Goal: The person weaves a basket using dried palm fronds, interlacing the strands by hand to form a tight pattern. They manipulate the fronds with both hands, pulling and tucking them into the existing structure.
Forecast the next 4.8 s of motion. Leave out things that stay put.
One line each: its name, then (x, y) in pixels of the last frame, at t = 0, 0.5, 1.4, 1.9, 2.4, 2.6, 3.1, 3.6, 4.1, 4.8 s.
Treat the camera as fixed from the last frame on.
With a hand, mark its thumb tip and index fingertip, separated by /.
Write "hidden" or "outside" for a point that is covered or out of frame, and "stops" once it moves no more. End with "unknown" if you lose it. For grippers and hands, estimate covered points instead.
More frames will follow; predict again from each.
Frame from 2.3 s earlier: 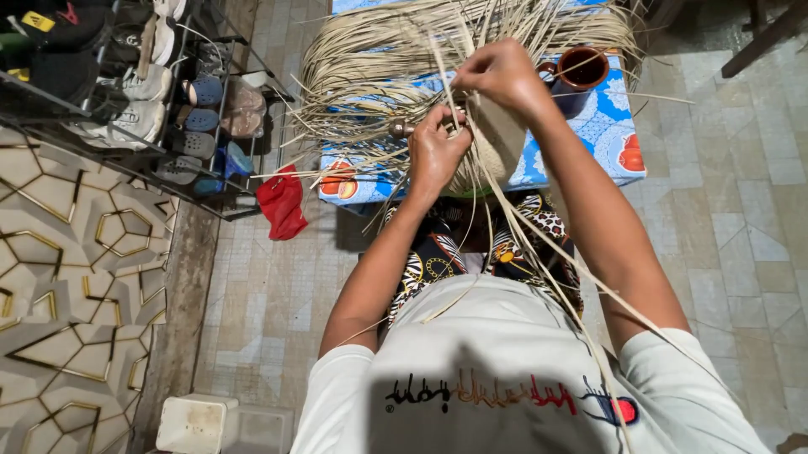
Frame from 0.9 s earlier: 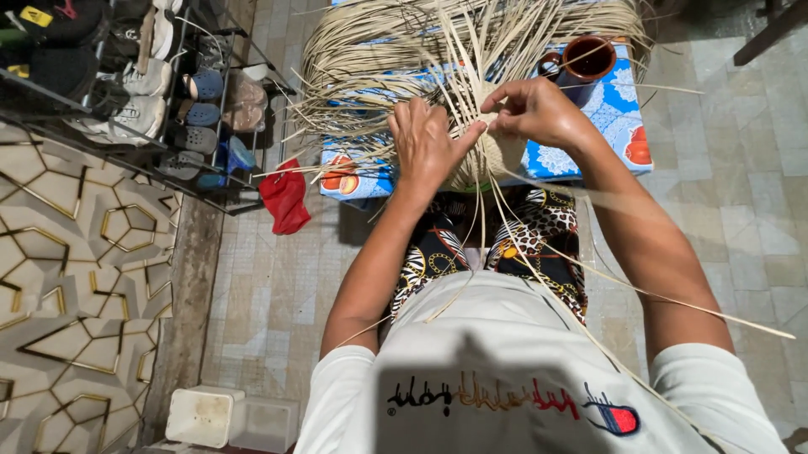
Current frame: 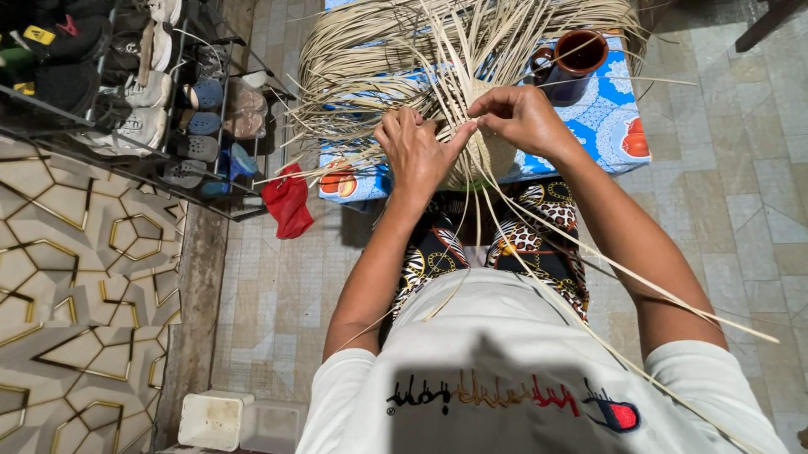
left hand: (472, 125)/(431, 125) (471, 125)/(445, 122) (464, 109)/(461, 88) (410, 144)/(408, 158) (433, 137)/(442, 124) (451, 126)/(446, 120) (448, 126)/(443, 116) (447, 118)/(451, 109) (450, 118)/(447, 102) (453, 114)/(442, 90)
right hand: (477, 119)/(470, 117) (475, 116)/(460, 107) (406, 113)/(411, 123) (459, 87)/(449, 67) (484, 169)/(504, 104) (465, 152)/(478, 102) (456, 119)/(457, 118) (449, 124)/(466, 120) (445, 89)/(444, 92) (455, 114)/(460, 108)

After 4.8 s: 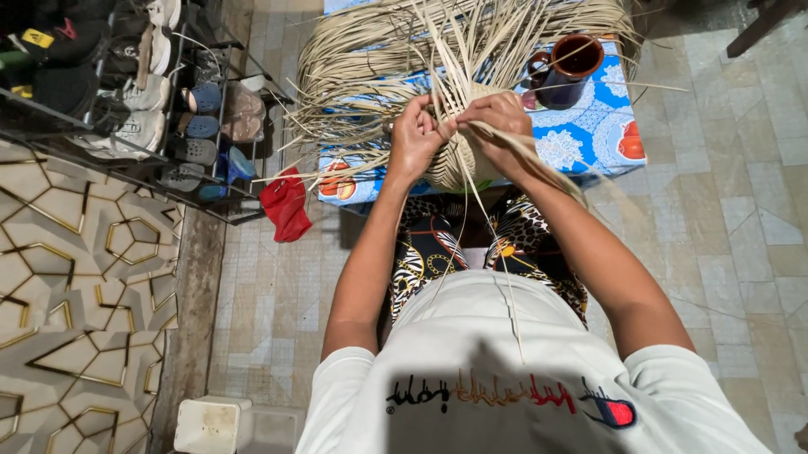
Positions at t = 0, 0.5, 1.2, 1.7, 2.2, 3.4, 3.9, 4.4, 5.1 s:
left hand: (453, 123)/(442, 100) (453, 121)/(456, 110) (460, 123)/(457, 106) (463, 119)/(458, 104) (463, 115)/(460, 106) (469, 129)/(431, 119) (431, 123)/(431, 129) (434, 122)/(434, 127) (436, 122)/(433, 135)
right hand: (456, 124)/(460, 117) (456, 105)/(458, 107) (458, 102)/(474, 98) (476, 104)/(469, 100) (464, 117)/(473, 109) (464, 128)/(464, 114) (459, 131)/(465, 111) (473, 117)/(468, 102) (469, 101)/(461, 103)

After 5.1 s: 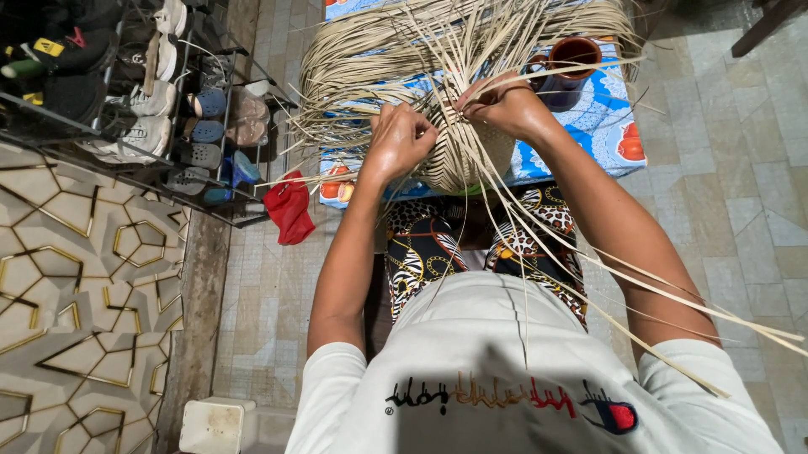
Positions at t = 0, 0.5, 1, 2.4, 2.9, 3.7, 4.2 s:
left hand: (433, 130)/(430, 142) (435, 98)/(427, 108) (424, 82)/(358, 40) (440, 139)/(444, 122) (441, 118)/(443, 107) stops
right hand: (465, 109)/(457, 112) (468, 123)/(460, 114) (460, 119)/(471, 108) (495, 155)/(491, 111) (455, 127)/(452, 124) (448, 113)/(449, 113) (464, 107)/(463, 101)

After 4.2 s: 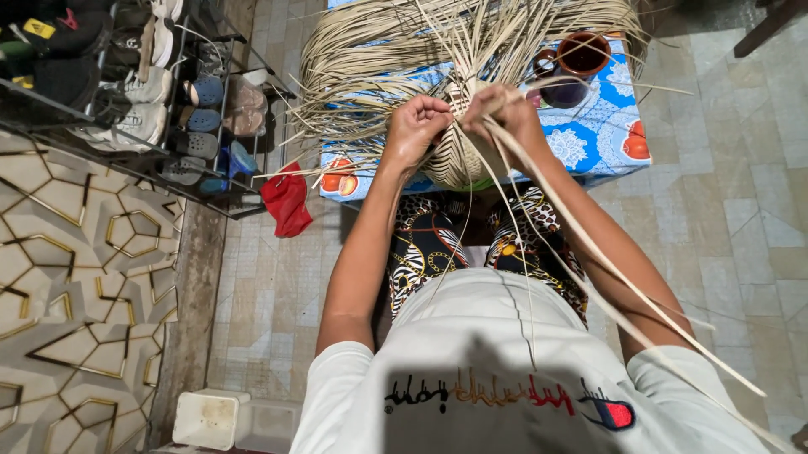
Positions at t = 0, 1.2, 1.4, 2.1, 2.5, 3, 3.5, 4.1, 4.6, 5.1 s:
left hand: (450, 120)/(448, 110) (459, 117)/(455, 105) (460, 116)/(459, 105) (458, 114)/(456, 101) (454, 111)/(454, 102) (458, 115)/(451, 96) (453, 116)/(459, 97) (463, 110)/(436, 101) (470, 110)/(426, 109) (466, 113)/(432, 127)
right hand: (474, 110)/(473, 104) (460, 102)/(468, 98) (456, 99)/(468, 95) (460, 88)/(462, 85) (473, 95)/(471, 92) (458, 84)/(457, 83) (456, 87)/(460, 89) (456, 107)/(451, 104) (509, 85)/(503, 84) (457, 135)/(479, 113)

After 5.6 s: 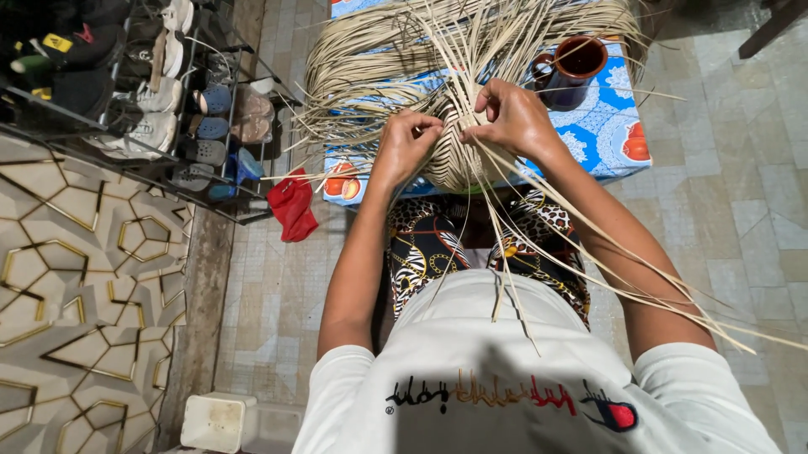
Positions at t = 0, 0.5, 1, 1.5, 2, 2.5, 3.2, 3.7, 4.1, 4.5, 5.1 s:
partly woven palm basket: (472, 143) (471, 141) (478, 144) (478, 148) (478, 148) (476, 140) (475, 140) (481, 140) (481, 148) (484, 152) (483, 160)
left hand: (442, 127)/(443, 126) (429, 122)/(426, 129) (408, 67)/(404, 71) (468, 127)/(429, 108) (444, 75)/(439, 83) (446, 170)/(445, 180) (451, 108)/(454, 102) (448, 115)/(454, 119) (460, 134)/(461, 127) (466, 143)/(455, 125) (469, 154)/(472, 146)
right hand: (456, 141)/(482, 114) (460, 140)/(480, 108) (470, 124)/(471, 109) (471, 125)/(486, 114) (403, 132)/(403, 126) (500, 82)/(496, 71) (470, 120)/(464, 114) (460, 107)/(461, 99) (467, 127)/(470, 124) (477, 152)/(472, 150) (484, 173)/(486, 163)

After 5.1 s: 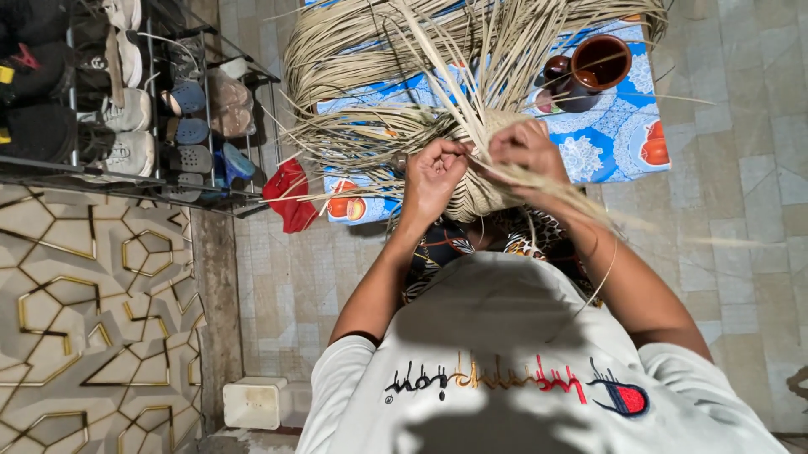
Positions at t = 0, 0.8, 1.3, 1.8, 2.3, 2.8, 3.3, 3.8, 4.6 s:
left hand: (470, 158)/(473, 150) (466, 163)/(467, 156) (466, 163)/(469, 158) (470, 165)/(452, 125) (464, 164)/(472, 151) (471, 167)/(470, 152) (473, 163)/(470, 153) (479, 164)/(440, 163) (475, 171)/(439, 170)
right hand: (488, 181)/(489, 163) (489, 168)/(480, 153) (486, 161)/(488, 161) (463, 138)/(467, 132) (487, 180)/(492, 173) (468, 145)/(473, 127) (487, 172)/(490, 157) (579, 39)/(573, 52) (477, 156)/(458, 146)

